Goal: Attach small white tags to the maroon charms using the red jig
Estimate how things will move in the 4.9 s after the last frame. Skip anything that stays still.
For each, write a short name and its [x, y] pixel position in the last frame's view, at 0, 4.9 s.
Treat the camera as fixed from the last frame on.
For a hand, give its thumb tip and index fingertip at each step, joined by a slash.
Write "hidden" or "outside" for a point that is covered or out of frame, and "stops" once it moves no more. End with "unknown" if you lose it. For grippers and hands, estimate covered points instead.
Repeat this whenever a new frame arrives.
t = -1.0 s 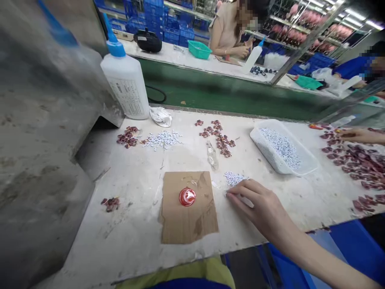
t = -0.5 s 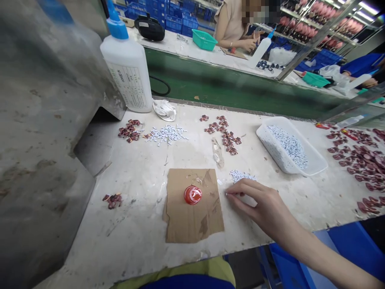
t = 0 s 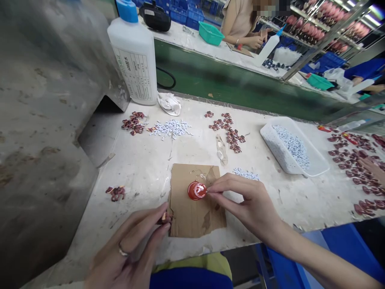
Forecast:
right hand: [212, 194]/[208, 197] [226, 195]/[224, 199]

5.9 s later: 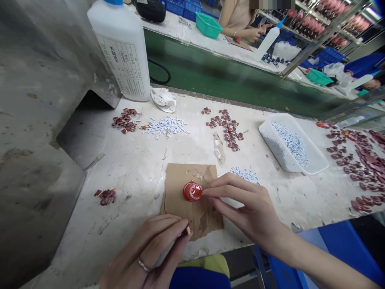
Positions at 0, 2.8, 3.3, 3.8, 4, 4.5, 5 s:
maroon charm: hidden hidden hidden hidden [175, 220] [177, 220] [194, 226]
small white tag: hidden hidden hidden [230, 199] [216, 195] [202, 191] [201, 191]
right hand: [214, 197]/[203, 199] [247, 205]/[233, 201] [241, 202]/[235, 203] [236, 198]/[234, 204] [222, 197]/[218, 200] [211, 194]/[203, 196] [212, 196]/[201, 196]

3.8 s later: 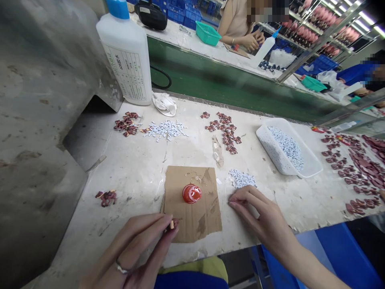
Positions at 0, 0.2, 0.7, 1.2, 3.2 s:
maroon charm: hidden [175, 221] [177, 221] [193, 227] [238, 141]
small white tag: [229, 201] [214, 197] [201, 193] [200, 193] hidden
right hand: [235, 201]/[233, 207] [221, 199]/[216, 202] [210, 195]/[202, 198] [211, 198]/[200, 197] [237, 149]/[233, 145]

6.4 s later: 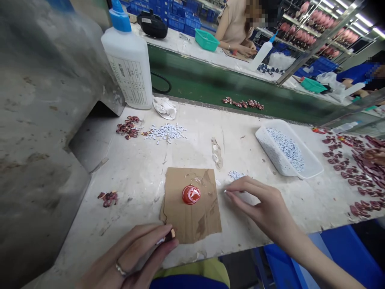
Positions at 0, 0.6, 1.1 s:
small white tag: [225, 191] [200, 195] [199, 195]
right hand: [230, 193]/[226, 195] [210, 197]/[201, 200] [211, 199]/[200, 201]

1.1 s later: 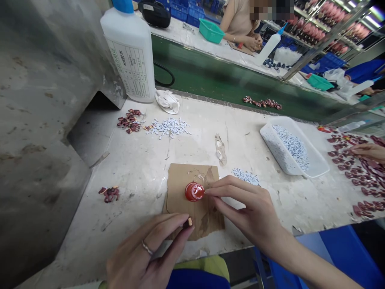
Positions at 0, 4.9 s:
left hand: [183, 226]/[186, 218] [174, 222]/[173, 216]
right hand: [216, 196]/[205, 198] [221, 191]/[217, 196]

